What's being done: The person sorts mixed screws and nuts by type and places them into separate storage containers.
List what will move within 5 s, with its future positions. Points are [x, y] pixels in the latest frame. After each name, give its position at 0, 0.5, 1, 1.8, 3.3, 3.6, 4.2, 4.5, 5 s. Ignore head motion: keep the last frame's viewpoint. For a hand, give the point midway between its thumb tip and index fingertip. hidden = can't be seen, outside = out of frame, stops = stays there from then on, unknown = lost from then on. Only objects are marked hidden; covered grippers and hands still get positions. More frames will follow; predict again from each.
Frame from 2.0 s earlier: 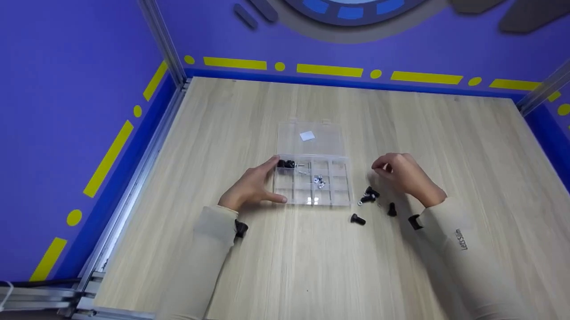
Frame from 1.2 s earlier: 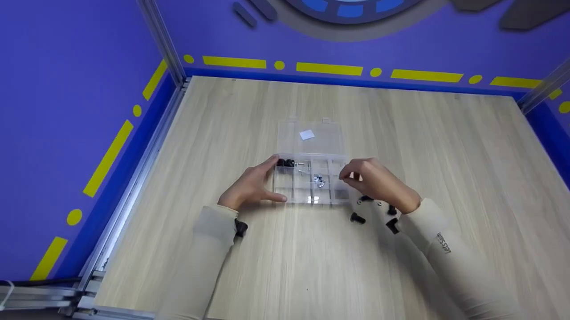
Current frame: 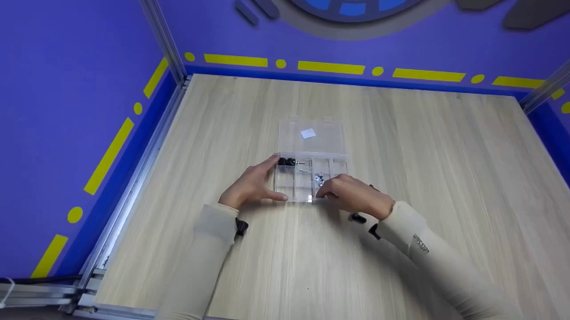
right hand: [324, 200] [324, 201] [323, 201] [324, 200] [382, 207] stops

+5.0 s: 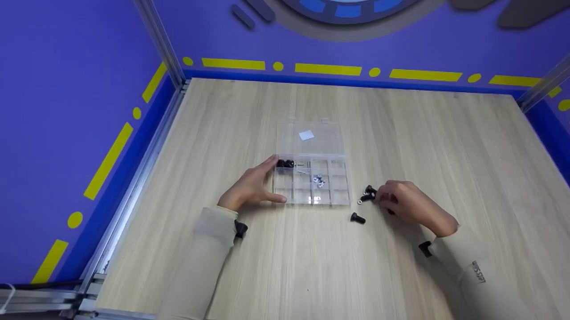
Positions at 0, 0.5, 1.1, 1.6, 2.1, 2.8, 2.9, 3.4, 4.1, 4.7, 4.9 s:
small silver nut: [376, 202] [372, 198] [360, 190] [341, 187] [326, 192] [320, 197] stops
right hand: [381, 206] [377, 203] [365, 197] [348, 194] [333, 198] [326, 206] [325, 206] [324, 206] [325, 208] [341, 188] [353, 190]

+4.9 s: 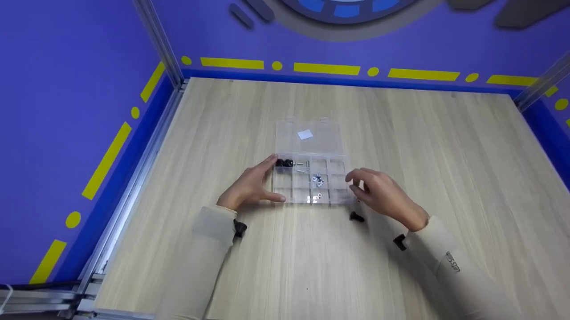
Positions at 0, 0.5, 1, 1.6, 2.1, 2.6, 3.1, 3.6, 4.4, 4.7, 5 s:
small silver nut: [358, 201] [358, 201] [357, 200] [357, 200] [360, 198] [358, 190] [341, 186] [331, 186] [324, 189] [322, 193] [321, 194]
right hand: [352, 189] [362, 203] [361, 204] [362, 204] [367, 203] [362, 196] [346, 191] [338, 191] [333, 192] [334, 196] [333, 200]

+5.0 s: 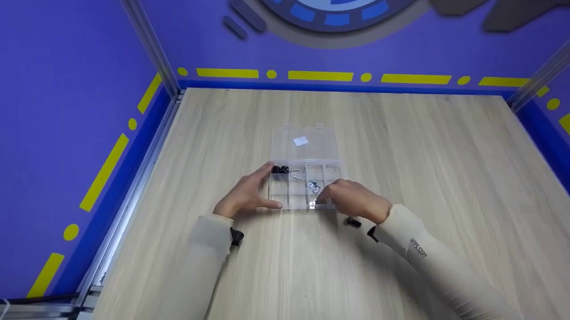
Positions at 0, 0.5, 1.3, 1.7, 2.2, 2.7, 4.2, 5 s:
right hand: [329, 205] [329, 206] [329, 204] [330, 204] [329, 205] [339, 197] [366, 202] [367, 199]

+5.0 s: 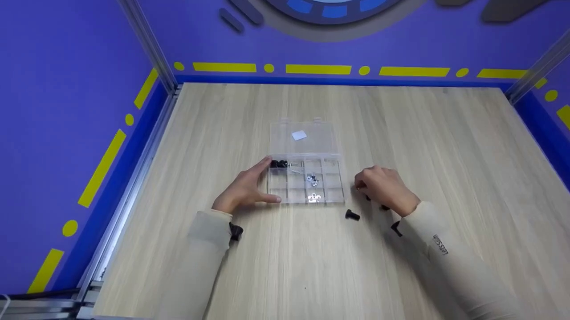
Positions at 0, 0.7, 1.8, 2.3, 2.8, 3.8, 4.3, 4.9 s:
small silver nut: hidden [355, 187] [323, 173] [308, 185] [311, 192] stops
right hand: [366, 192] [362, 192] [329, 179] [319, 188] [321, 197] [319, 198] [351, 178] [366, 187]

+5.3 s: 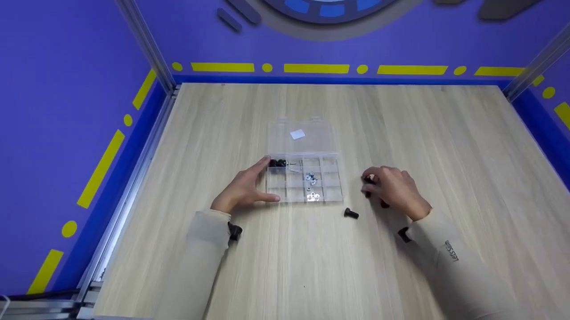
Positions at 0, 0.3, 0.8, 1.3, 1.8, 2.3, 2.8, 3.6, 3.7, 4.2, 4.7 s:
black bolt: [368, 180] [368, 181] [369, 180] [369, 179] [368, 170] [349, 166] [339, 162] [333, 162] [332, 162] [332, 166] [332, 168]
right hand: [366, 187] [365, 188] [367, 187] [370, 186] [366, 175] [349, 171] [339, 169] [335, 166] [334, 167] [334, 172] [331, 174]

